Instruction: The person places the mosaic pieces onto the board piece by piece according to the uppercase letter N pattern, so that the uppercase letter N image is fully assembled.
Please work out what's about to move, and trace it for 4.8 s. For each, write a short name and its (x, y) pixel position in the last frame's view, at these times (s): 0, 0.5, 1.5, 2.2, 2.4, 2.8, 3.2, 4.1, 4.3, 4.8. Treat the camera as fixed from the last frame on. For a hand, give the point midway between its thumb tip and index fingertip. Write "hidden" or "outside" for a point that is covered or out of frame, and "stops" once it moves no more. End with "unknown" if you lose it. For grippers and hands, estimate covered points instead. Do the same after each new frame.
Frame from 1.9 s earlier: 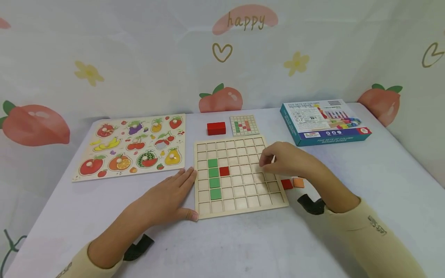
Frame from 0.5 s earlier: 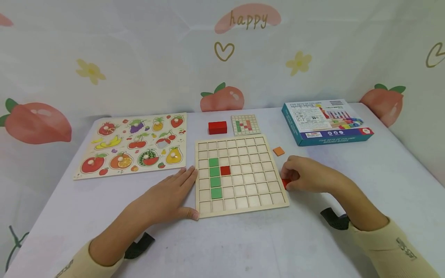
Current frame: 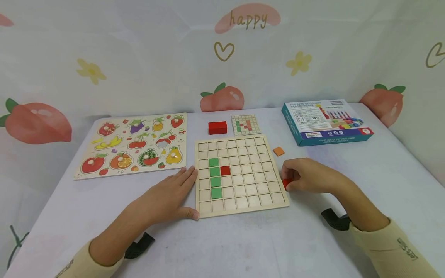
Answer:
red square mosaic tile: (286, 183) (285, 177) (251, 177) (238, 180) stops
right hand: (285, 187) (283, 178) (251, 176) (236, 179) (237, 179) (251, 176) (281, 168) (300, 174) (300, 173) (299, 167)

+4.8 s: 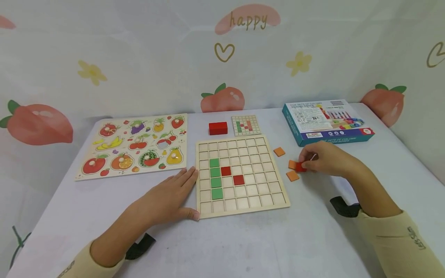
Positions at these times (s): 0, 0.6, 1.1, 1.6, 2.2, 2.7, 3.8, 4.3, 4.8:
red square mosaic tile: (300, 167) (288, 173) (272, 179) (258, 184) (251, 188) stops
orange square mosaic tile: (293, 176) (293, 176) hidden hidden hidden hidden (292, 176) (289, 172) (285, 167)
right hand: (300, 167) (287, 173) (272, 179) (258, 184) (251, 187) (252, 188) (291, 178) (288, 172) (284, 165)

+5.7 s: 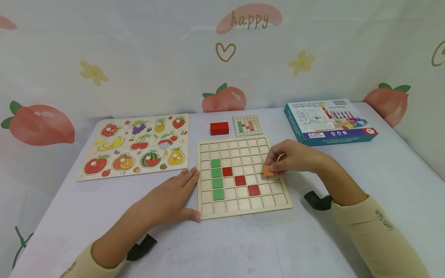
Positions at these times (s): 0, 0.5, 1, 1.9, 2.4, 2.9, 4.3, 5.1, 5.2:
orange square mosaic tile: (268, 171) (255, 177) (252, 179) stops
orange square mosaic tile: hidden hidden hidden (290, 160) (288, 161) (286, 163) (266, 164) (249, 169) (249, 169)
right hand: (267, 170) (254, 175) (251, 178) (287, 157) (288, 164) (286, 163) (266, 162) (250, 168) (250, 169)

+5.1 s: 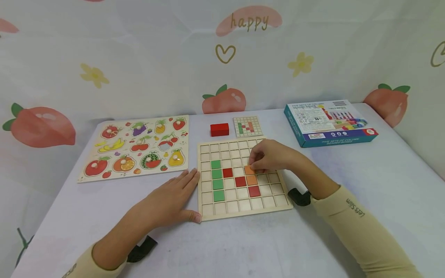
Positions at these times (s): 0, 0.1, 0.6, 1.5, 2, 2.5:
right hand: (250, 169) (250, 170) (260, 162) (283, 157) (281, 155) unknown

